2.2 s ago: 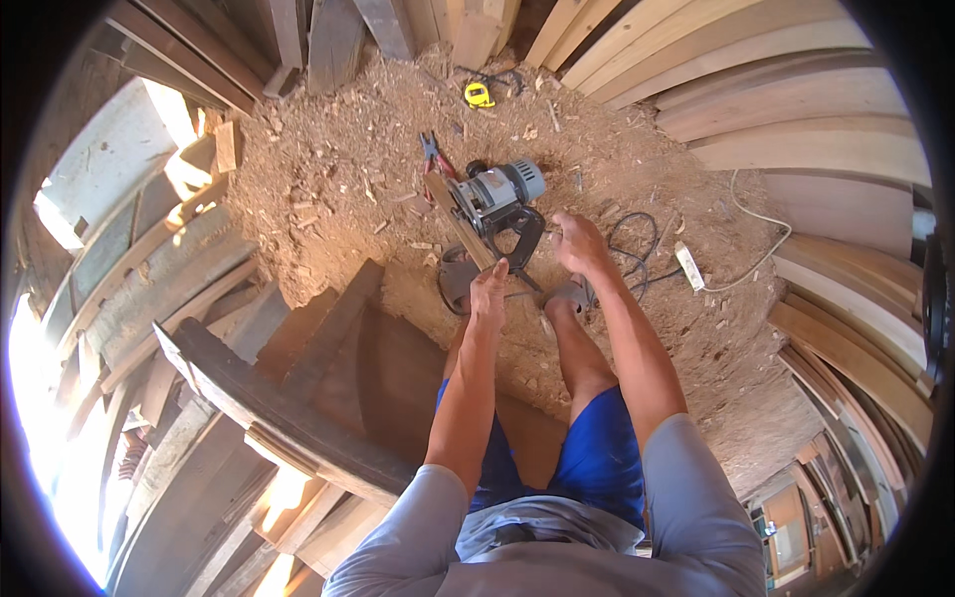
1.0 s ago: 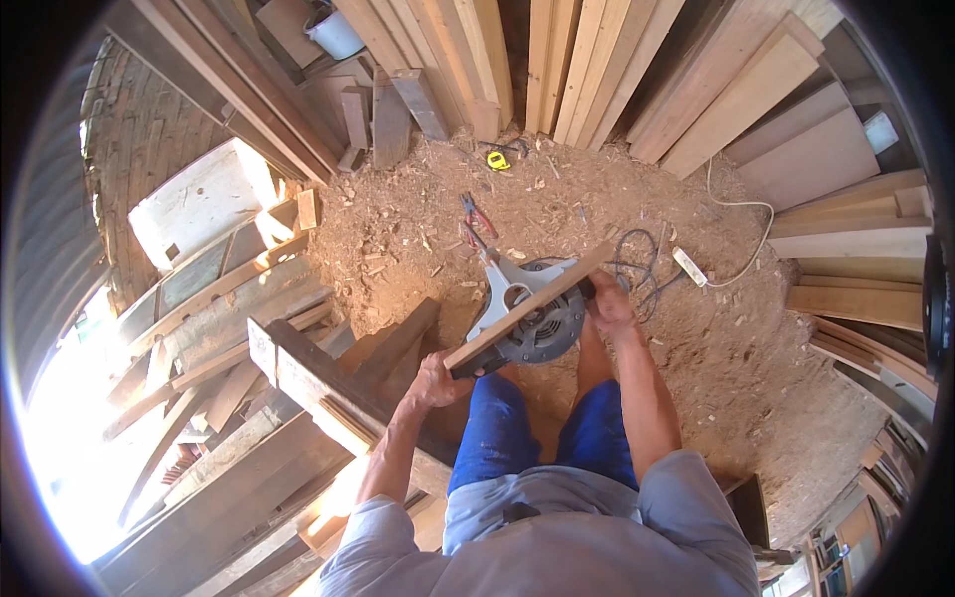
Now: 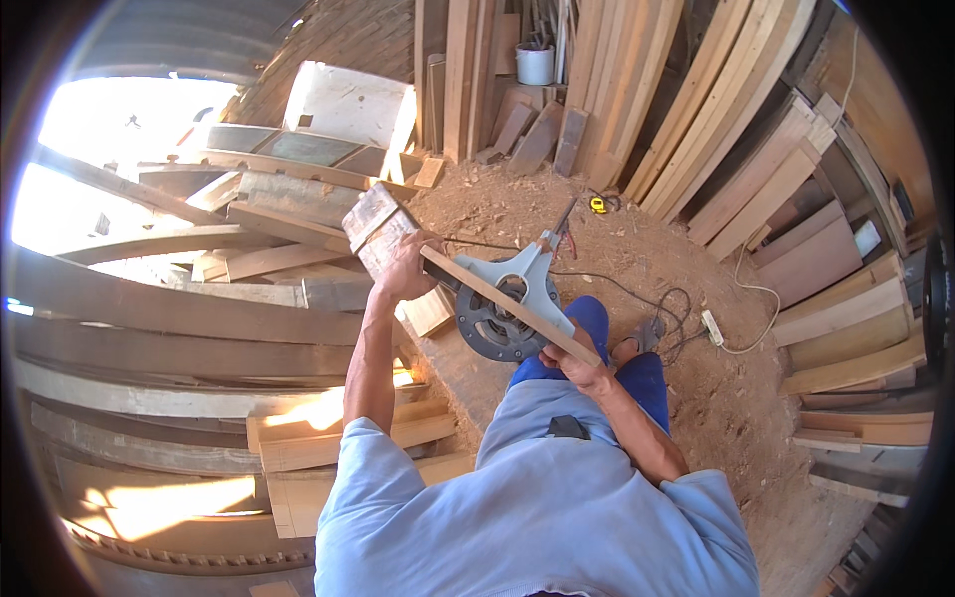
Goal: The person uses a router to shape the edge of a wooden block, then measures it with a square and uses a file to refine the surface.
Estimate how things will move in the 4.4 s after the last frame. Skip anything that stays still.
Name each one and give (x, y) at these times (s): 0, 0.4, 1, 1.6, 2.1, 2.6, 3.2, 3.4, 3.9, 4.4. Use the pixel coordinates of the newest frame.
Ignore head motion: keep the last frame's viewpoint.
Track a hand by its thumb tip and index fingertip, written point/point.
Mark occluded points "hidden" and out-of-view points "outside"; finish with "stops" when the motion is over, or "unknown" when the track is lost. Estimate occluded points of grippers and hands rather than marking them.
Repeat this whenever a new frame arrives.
gray electric router with wooden guide fence: (504, 303) (487, 328) (469, 344) (463, 338) (463, 343) (466, 350) (468, 352) (469, 352) (467, 349) (468, 343)
left hand: (437, 273)/(441, 253) (429, 302)/(436, 286) (444, 291)/(443, 267) (421, 311)/(419, 321) (426, 317)/(437, 325) (433, 318)/(442, 326) (429, 325)/(439, 331) (428, 324)/(439, 327) (426, 324)/(437, 323) (425, 320)/(435, 314)
right hand: (545, 342)/(545, 332) (517, 382)/(520, 353) (504, 391)/(508, 372) (523, 314)/(517, 291) (515, 310)/(508, 320) (521, 321)/(511, 320) (531, 319)/(527, 306) (631, 345)/(635, 339) (664, 531)/(671, 532) (564, 323)/(579, 299)

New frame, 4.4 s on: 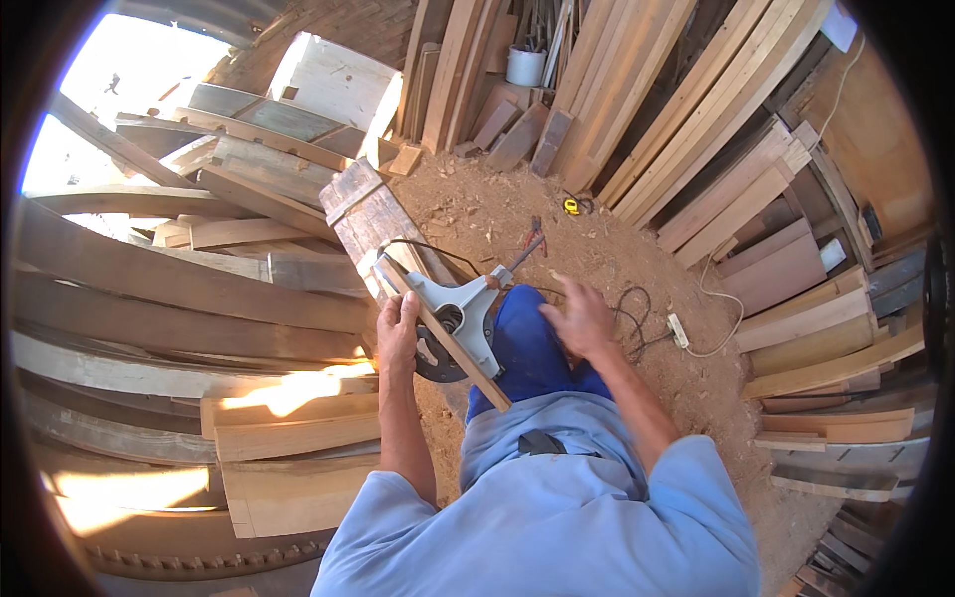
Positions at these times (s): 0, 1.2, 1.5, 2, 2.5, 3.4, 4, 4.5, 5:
gray electric router with wooden guide fence: (449, 324) (442, 326) (441, 322) (441, 323) (440, 326) (455, 311) stops
hammer with wooden handle: hidden hidden hidden hidden hidden (590, 368) (486, 410) (478, 404) (473, 403)
left hand: (409, 294)/(417, 290) (396, 294)/(406, 297) (394, 293)/(404, 296) (399, 292)/(408, 294) (400, 295)/(407, 290) (419, 286)/(418, 286) (427, 286)/(425, 288) stops
right hand: (552, 306)/(567, 283) (605, 545)/(619, 547) (596, 543)/(606, 548) (602, 536)/(610, 543) (613, 539)/(615, 548) (586, 388)/(575, 360) (509, 436)/(492, 396) (501, 428)/(480, 389) (497, 424)/(480, 388)

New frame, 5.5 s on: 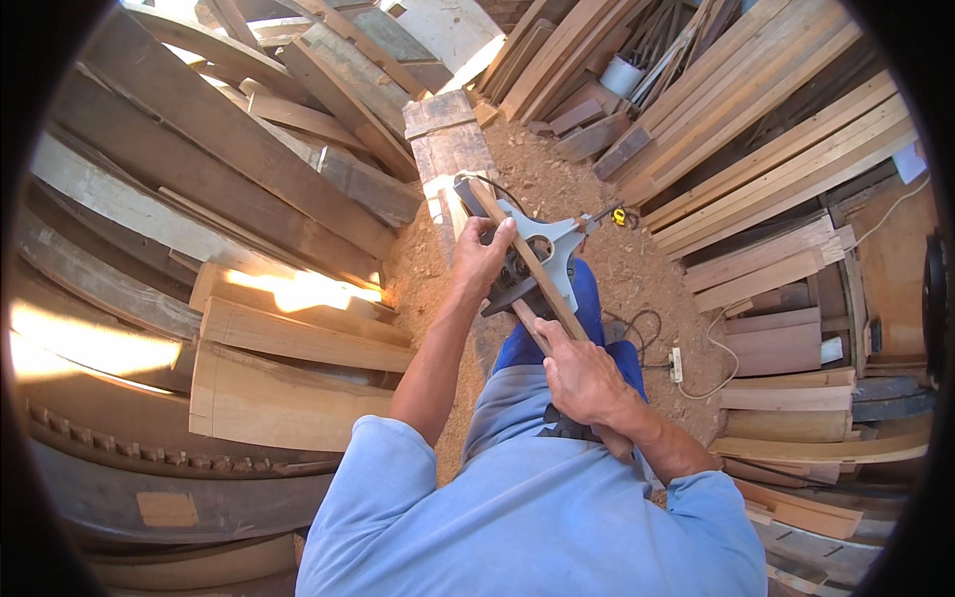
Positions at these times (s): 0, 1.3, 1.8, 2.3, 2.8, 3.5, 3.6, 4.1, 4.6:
hammer with wooden handle: (539, 331) (542, 329) (553, 341) (523, 329) (563, 337) (566, 329) (560, 334) (546, 352) (566, 328)
left hand: (510, 223)/(498, 229) (513, 221)/(499, 228) (500, 222)/(497, 229) (496, 229)/(501, 222) (490, 248)/(488, 230) stops
right hand: (550, 369)/(546, 330) (550, 357)/(547, 318) (565, 377)/(568, 332) (557, 377)/(552, 330) (586, 372)/(601, 353) (586, 366)/(606, 360) (580, 368)/(600, 362) (569, 383)/(590, 377) (577, 365)/(597, 364)

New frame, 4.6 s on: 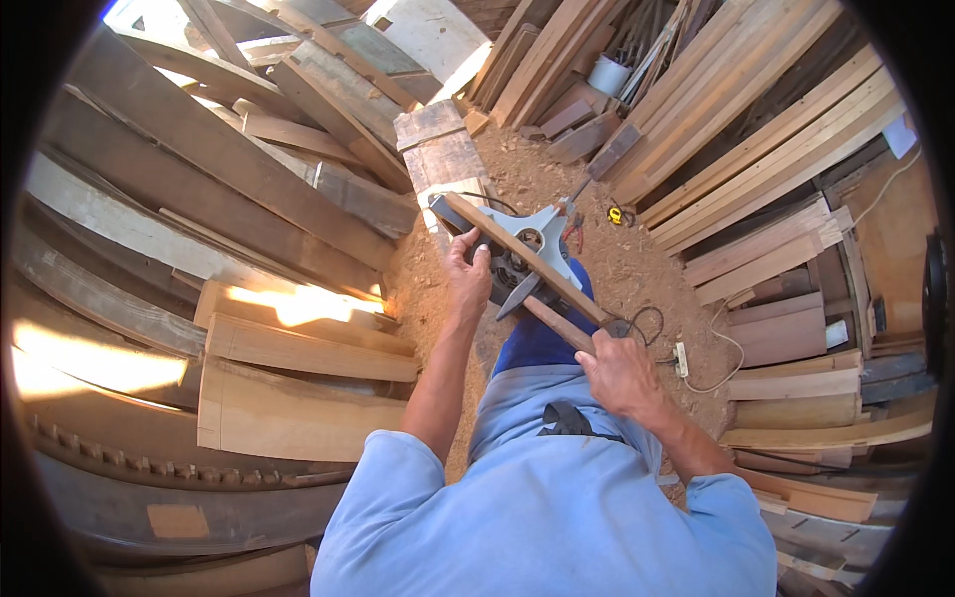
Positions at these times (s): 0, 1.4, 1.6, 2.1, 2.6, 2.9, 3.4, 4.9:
right hand: (576, 363)/(596, 361) (618, 539)/(619, 538) (613, 531)/(613, 529) (658, 447)/(660, 447) (536, 332)/(545, 283) (578, 291)/(558, 259) (658, 313)/(672, 294) (660, 487)/(662, 488)

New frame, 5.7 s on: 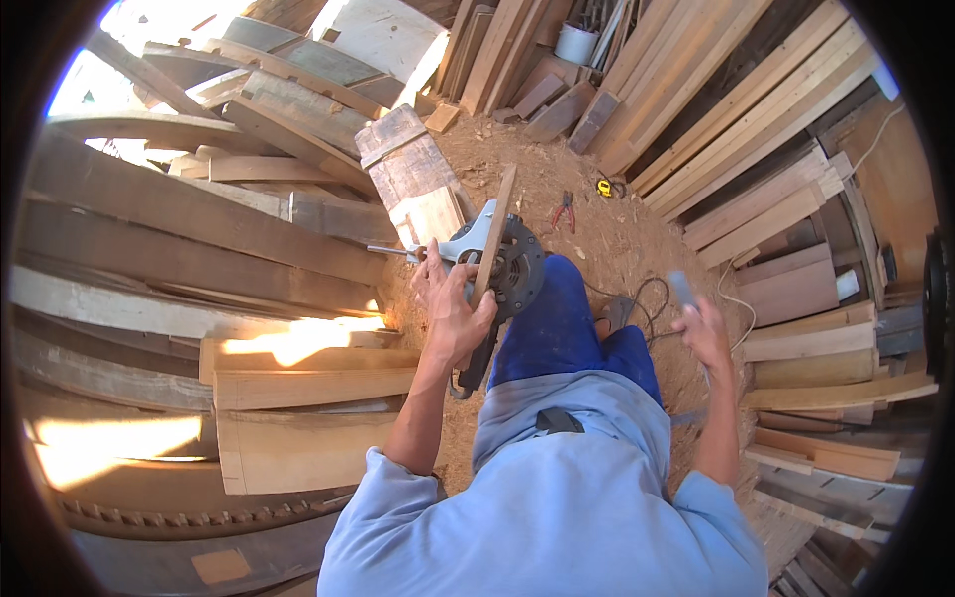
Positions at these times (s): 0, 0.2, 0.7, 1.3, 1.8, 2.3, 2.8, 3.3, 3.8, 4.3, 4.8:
gray electric router with wooden guide fence: (495, 264) (497, 260) (495, 261) (496, 260) (497, 260) (496, 260) (501, 254) (515, 232) stops
metal carpenter's square: (694, 331) (611, 268) (584, 264) (579, 266) (581, 273) (581, 275) (584, 273) (601, 251) stops
left hand: (485, 299)/(479, 273) (490, 295)/(483, 266) (490, 293)/(482, 265) (492, 291)/(480, 260) (488, 290)/(479, 256) (487, 292)/(479, 255) (500, 282)/(487, 253) (518, 254)/(506, 228) stops
right hand: (687, 306)/(682, 306) (599, 260)/(609, 269) (549, 257)/(562, 258) (544, 257)/(559, 258) (544, 260)/(555, 263) (545, 263)/(555, 265) (551, 259)/(561, 262) (566, 234)/(575, 238) stops

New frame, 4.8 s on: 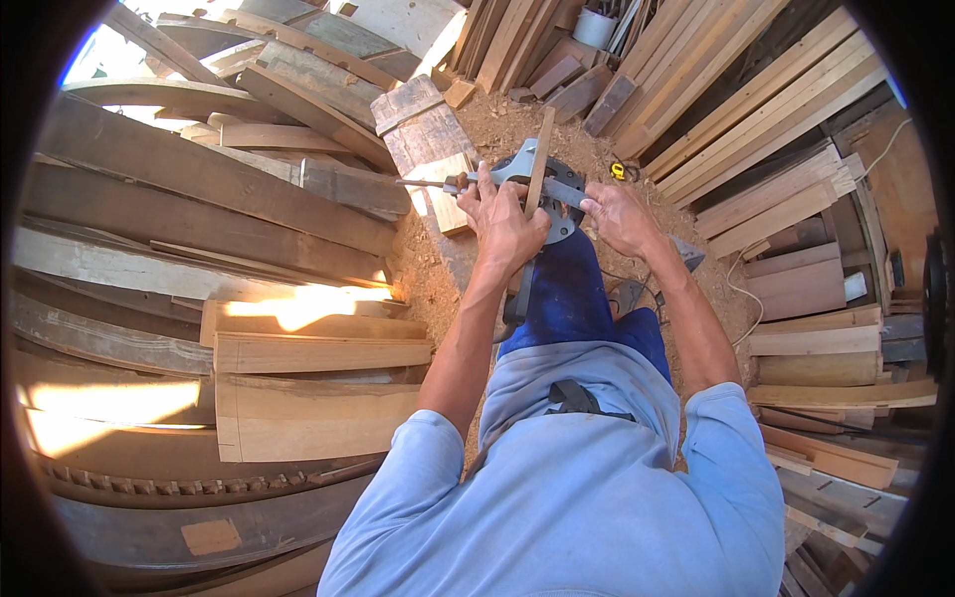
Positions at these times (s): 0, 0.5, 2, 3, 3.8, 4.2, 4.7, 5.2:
gray electric router with wooden guide fence: (539, 197) (538, 198) (516, 212) (497, 232) (520, 230) (510, 227) stops
metal carpenter's square: (619, 215) (620, 217) (598, 200) (685, 413) (657, 562) (724, 325) (494, 260) (487, 270)
left hand: (536, 216)/(525, 195) (535, 218)/(521, 192) (518, 227)/(502, 207) (476, 218)/(467, 213) (514, 179)/(497, 166) (477, 214)/(471, 211) (496, 245)/(490, 220) (497, 245)/(491, 218)
right hand: (583, 204)/(591, 209) (582, 205)/(590, 210) (564, 196)/(577, 202) (705, 367)/(702, 374) (648, 542)/(645, 551) (715, 310)/(709, 317) (519, 278)/(523, 230) (514, 284)/(517, 235)

